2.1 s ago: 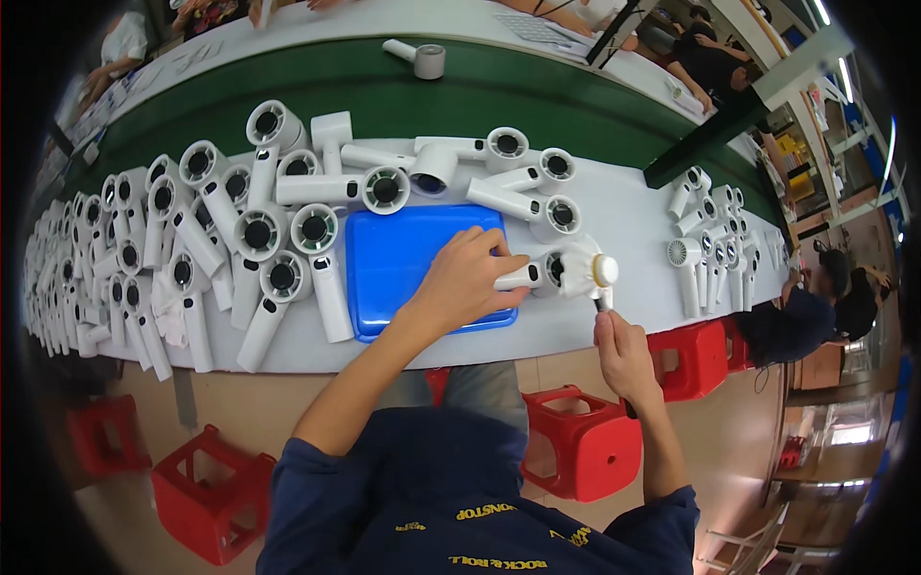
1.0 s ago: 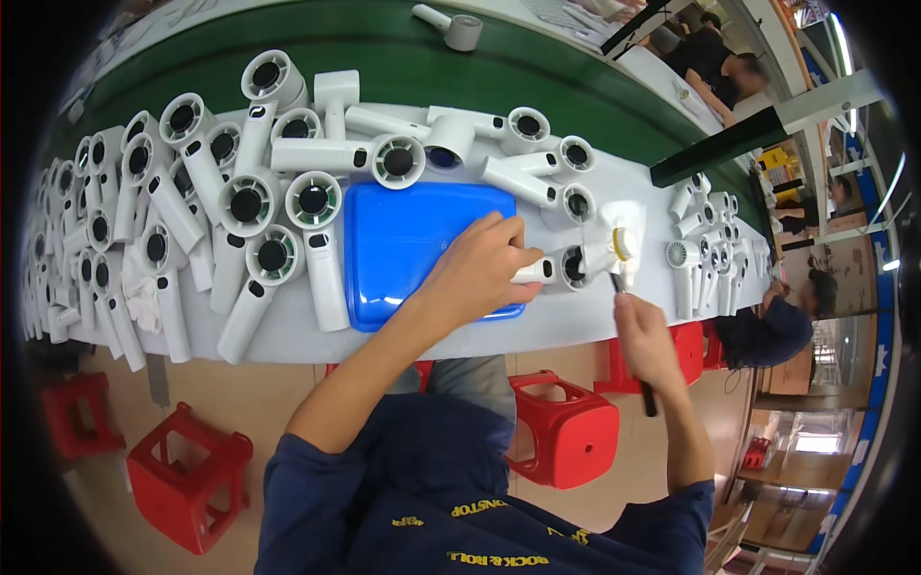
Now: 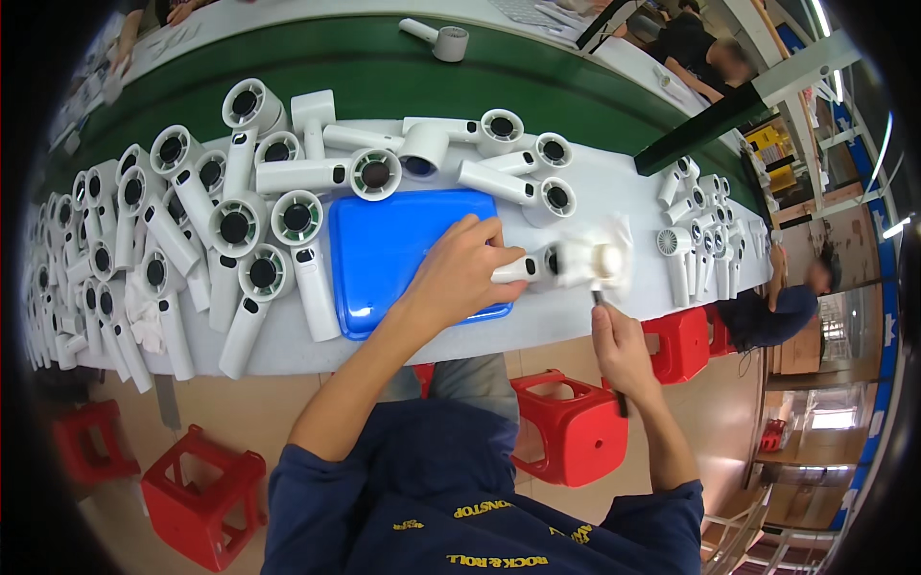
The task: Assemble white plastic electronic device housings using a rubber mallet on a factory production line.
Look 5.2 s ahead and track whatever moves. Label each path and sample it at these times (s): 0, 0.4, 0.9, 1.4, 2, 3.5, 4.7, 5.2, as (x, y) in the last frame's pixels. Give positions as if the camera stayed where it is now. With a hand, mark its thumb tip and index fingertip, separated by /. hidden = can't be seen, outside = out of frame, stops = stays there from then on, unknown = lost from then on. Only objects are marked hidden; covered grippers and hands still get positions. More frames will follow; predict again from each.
cloth-wrapped mallet with black handle: (600, 302) (636, 268) (636, 282) (622, 401) (603, 395) (624, 358) (597, 361) (597, 363)
white handheld fan housing: (531, 267) (528, 264) (606, 167) (595, 199) stops
white handheld fan housing: (676, 262) (676, 262) (676, 262) (676, 260) (660, 239) (614, 284) (575, 274) (543, 276)
left hand: (518, 285)/(527, 258) (517, 282)/(528, 254) (605, 183)/(596, 168) (678, 279)/(681, 255) (650, 251)/(660, 237) (603, 315)/(602, 273) (579, 300)/(589, 278) (541, 299)/(541, 269)
right hand: (605, 309)/(608, 329) (652, 263)/(639, 287) (644, 282)/(630, 300) (626, 400)/(606, 421) (608, 393)/(596, 417) (632, 357)/(607, 376) (608, 367)/(583, 388) (609, 368)/(585, 390)

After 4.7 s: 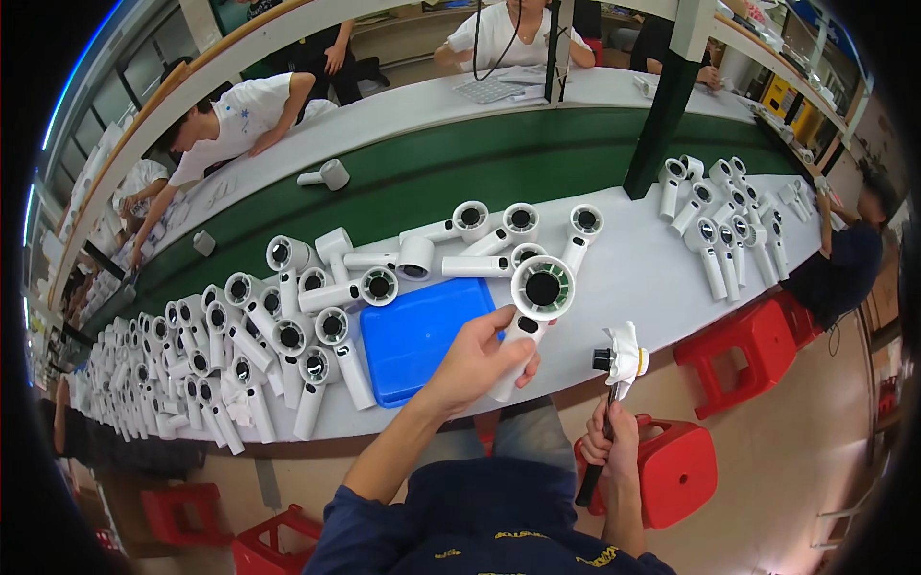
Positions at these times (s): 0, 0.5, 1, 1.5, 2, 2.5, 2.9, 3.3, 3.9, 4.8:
cloth-wrapped mallet with black handle: (612, 397) (614, 398) (626, 361) (613, 356) (605, 348) (614, 346) (609, 341) (611, 308) (609, 335) (633, 330)
white handheld fan housing: (528, 325) (512, 332) stops
left hand: (532, 345)/(548, 324) (511, 352)/(515, 327) (489, 352)/(500, 316) (509, 352)/(514, 322) stops
right hand: (623, 399)/(604, 425) (625, 401)/(607, 426) (631, 367)/(615, 391) (623, 358)/(606, 386) (603, 352)/(611, 373) (615, 349)/(627, 374) (607, 346)/(624, 371) (610, 315)/(624, 348) (612, 336)/(620, 365) (629, 335)/(613, 353)

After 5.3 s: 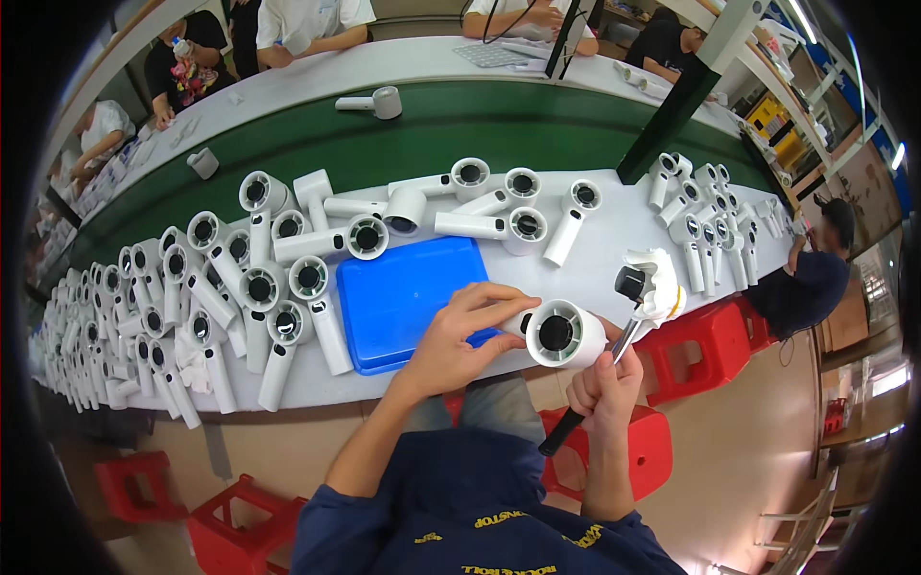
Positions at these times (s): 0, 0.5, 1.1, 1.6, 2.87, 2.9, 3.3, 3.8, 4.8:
cloth-wrapped mallet with black handle: (623, 339) (620, 400) (630, 469) (655, 391) (574, 319) (571, 319) (565, 323) (627, 304) (623, 302)
white handheld fan housing: (528, 325) (601, 238) (604, 230) stops
white handheld fan housing: (691, 250) (691, 250) (677, 241) (636, 358) (505, 355) (502, 355) (498, 366) (562, 342) (542, 264)
left hand: (519, 347)/(537, 306) (599, 256)/(583, 244) (692, 282)/(691, 259) (596, 380)/(622, 344) (446, 386)/(468, 368) (443, 385)/(463, 368) (456, 405)/(465, 376) (530, 402)/(535, 353) (565, 289)/(560, 224)
right hand: (611, 347)/(590, 320) (613, 404)/(596, 402) (623, 462)/(611, 464) (641, 398)/(637, 375) (562, 337)/(534, 313) (556, 337)/(528, 316) (559, 343)/(518, 320) (613, 309)/(587, 289) (623, 294)/(583, 296)

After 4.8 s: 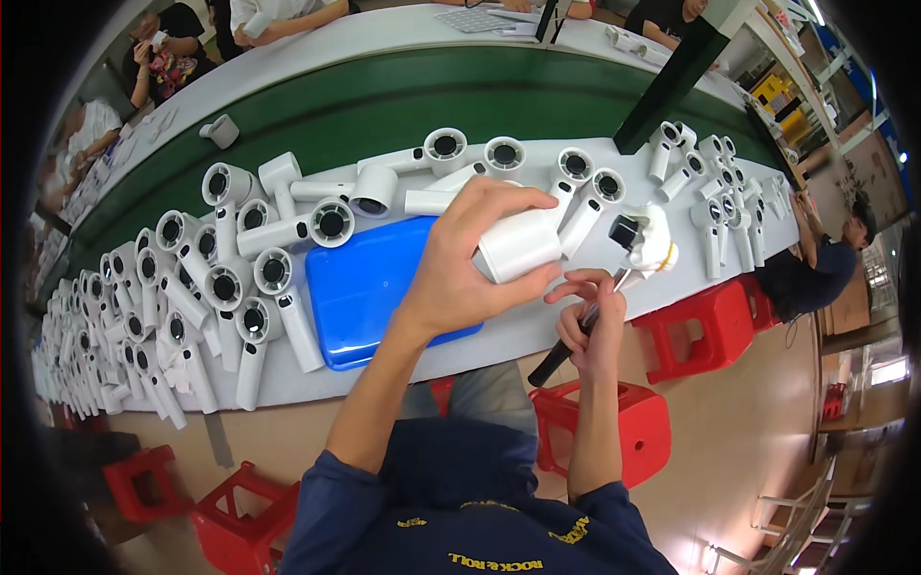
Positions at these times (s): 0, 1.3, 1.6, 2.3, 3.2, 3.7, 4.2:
cloth-wrapped mallet with black handle: (614, 287) (590, 277) (591, 273) (581, 268) (592, 271) (611, 304) (599, 309)
white handheld fan housing: (515, 249) (517, 274) (517, 275) (449, 286) (448, 328) (498, 285) (501, 289)
left hand: (544, 277)/(535, 200) (546, 292)/(536, 264) (542, 306)/(531, 278) (462, 322)/(444, 272) (458, 354)/(444, 318) (486, 306)/(499, 275) (492, 310)/(494, 279)
right hand: (615, 278)/(569, 279) (580, 274)/(558, 271) (581, 271)/(558, 272) (568, 275)/(547, 280) (586, 273)/(569, 279) (616, 301)/(595, 318) (603, 312)/(605, 344)

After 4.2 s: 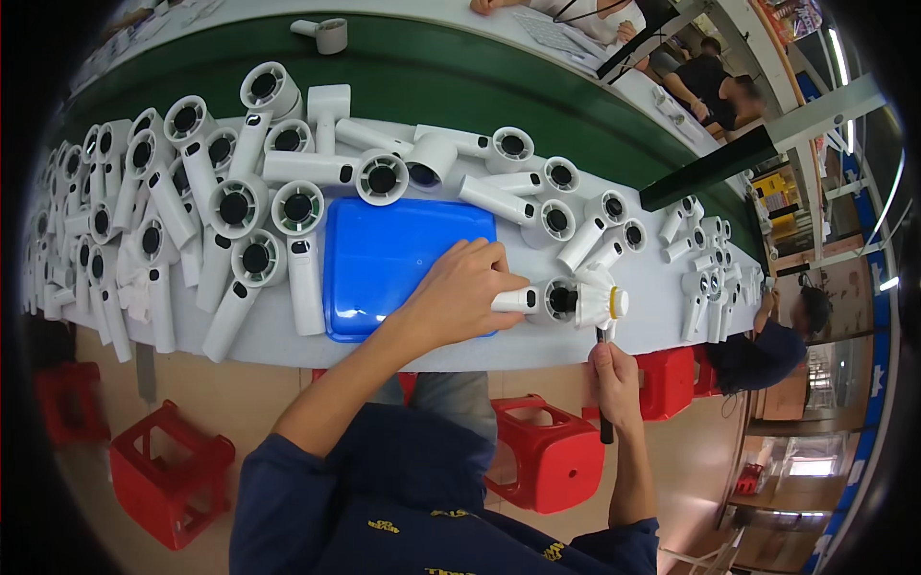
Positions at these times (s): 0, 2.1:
right hand: (606, 345)/(597, 373) (629, 330)/(626, 351)

